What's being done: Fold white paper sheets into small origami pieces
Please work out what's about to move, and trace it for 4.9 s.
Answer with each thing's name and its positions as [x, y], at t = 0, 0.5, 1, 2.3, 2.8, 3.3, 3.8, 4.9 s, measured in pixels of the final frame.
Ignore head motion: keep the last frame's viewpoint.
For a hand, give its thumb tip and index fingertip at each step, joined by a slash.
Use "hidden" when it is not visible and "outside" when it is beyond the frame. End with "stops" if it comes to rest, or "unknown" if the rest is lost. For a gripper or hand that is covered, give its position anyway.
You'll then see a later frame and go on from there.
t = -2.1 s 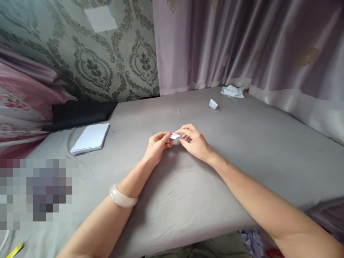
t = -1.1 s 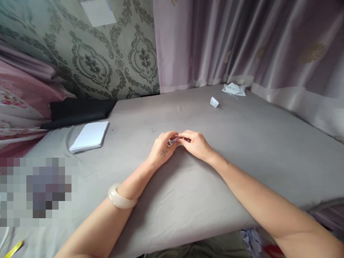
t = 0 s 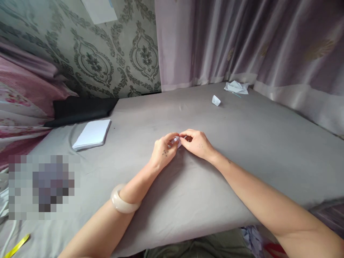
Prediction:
small white origami boat: [177, 140] [177, 140] [177, 141] [176, 139] [177, 139] [174, 132] [176, 133] [183, 133]
left hand: [176, 142]/[181, 137] [176, 140]/[180, 139] [171, 142]/[177, 137] [175, 145]/[177, 143] [176, 142]/[175, 144] [174, 134]/[170, 122] [174, 130]/[177, 132] [183, 137]/[184, 131]
right hand: [181, 139]/[177, 138] [180, 139]/[177, 140] [182, 139]/[178, 139] [180, 142]/[179, 143] [179, 141]/[179, 143] [180, 134]/[179, 137] [179, 136]/[177, 138] [181, 130]/[180, 131]

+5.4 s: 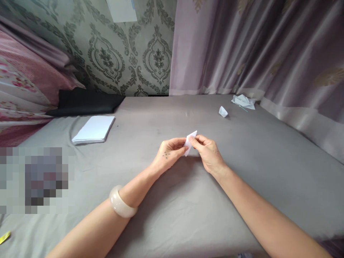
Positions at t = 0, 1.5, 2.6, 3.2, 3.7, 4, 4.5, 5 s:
small white origami boat: [190, 141] [185, 142] [189, 147] [191, 144] [193, 141] [196, 139] [196, 134] [187, 145]
left hand: [191, 147]/[192, 141] [186, 143]/[187, 142] [191, 144]/[189, 152] [193, 143]/[191, 152] [195, 142]/[188, 155] [196, 143]/[189, 155] [196, 144]/[193, 154] [187, 138]/[188, 141]
right hand: [189, 137]/[189, 142] [190, 142]/[187, 140] [192, 139]/[188, 140] [199, 131]/[191, 133] [192, 135]/[189, 141] [194, 133]/[190, 140] [195, 132]/[193, 142] [181, 147]/[189, 156]

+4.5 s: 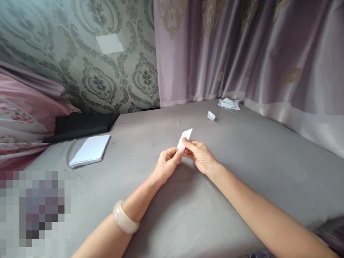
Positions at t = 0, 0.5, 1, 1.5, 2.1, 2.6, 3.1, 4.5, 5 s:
small white origami boat: [184, 140] [178, 152] [173, 146] [171, 144] [174, 150] [177, 153] [177, 156] [177, 151] [174, 152]
left hand: [186, 150]/[185, 159] [176, 145]/[179, 148] [175, 145]/[172, 149] [168, 140]/[171, 145] [174, 145]/[178, 145] [177, 152]/[181, 154] [175, 156]/[174, 162] [175, 149]/[176, 151] [173, 149]/[174, 149]
right hand: [182, 139]/[183, 148] [173, 154]/[181, 161] [175, 154]/[180, 160] [178, 153]/[176, 159] [178, 150]/[175, 156] [180, 152]/[177, 155] [179, 154]/[180, 161] [178, 151]/[180, 153] [176, 149]/[172, 152]

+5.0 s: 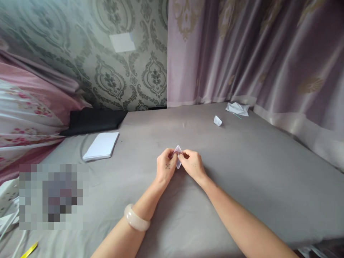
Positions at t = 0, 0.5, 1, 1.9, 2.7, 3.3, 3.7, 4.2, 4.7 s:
left hand: [177, 153]/[178, 153] [175, 154]/[177, 156] [176, 152]/[178, 156] [169, 147]/[169, 146] [172, 153]/[174, 149] [173, 157]/[178, 153] [173, 150]/[173, 151] [178, 153]/[180, 154] [177, 154]/[178, 160]
right hand: [180, 154]/[176, 156] [179, 154]/[177, 157] [178, 157]/[177, 161] [177, 156]/[175, 157] [184, 152]/[179, 152] [185, 154]/[180, 151] [180, 160]/[176, 163] [180, 155]/[177, 158] [180, 154]/[180, 160]

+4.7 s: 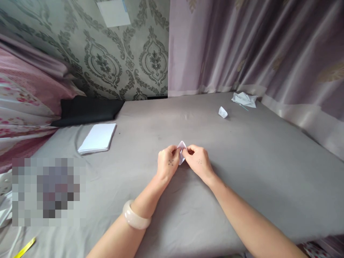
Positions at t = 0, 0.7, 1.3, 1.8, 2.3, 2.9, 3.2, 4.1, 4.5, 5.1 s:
small white origami boat: [182, 152] [182, 153] [182, 153] [183, 154] [182, 151] [176, 147] [173, 144] [172, 147] [173, 148] [212, 118]
left hand: [180, 148]/[181, 154] [181, 149]/[183, 155] [180, 148]/[181, 154] [181, 150]/[181, 156] [180, 150]/[183, 148] [176, 150]/[178, 145] [174, 149]/[173, 141] [173, 148]/[174, 144] [171, 137]/[173, 142] [168, 136]/[171, 139]
right hand: [183, 149]/[183, 154] [184, 150]/[186, 157] [184, 149]/[181, 151] [184, 150]/[182, 154] [183, 152]/[180, 149] [185, 148]/[183, 143] [177, 157]/[175, 156] [176, 159]/[175, 160] [179, 157]/[177, 160] [214, 127]/[210, 126]

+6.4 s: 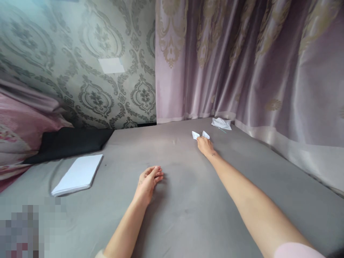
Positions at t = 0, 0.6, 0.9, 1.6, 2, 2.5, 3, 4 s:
flat white paper sheet: [79, 173] [79, 173] [79, 173] [79, 173] [79, 173] [79, 173] [80, 171] [83, 160]
left hand: [160, 167]/[159, 168] [159, 167]/[159, 168] [160, 168]/[161, 171] [84, 181]/[92, 176] [83, 180]/[80, 174] [84, 183]/[79, 178] [78, 181]/[78, 175] [87, 169]/[89, 169]
right hand: [200, 140]/[197, 141] [199, 143]/[198, 139] [190, 168]/[186, 164] [176, 185]/[174, 182] stops

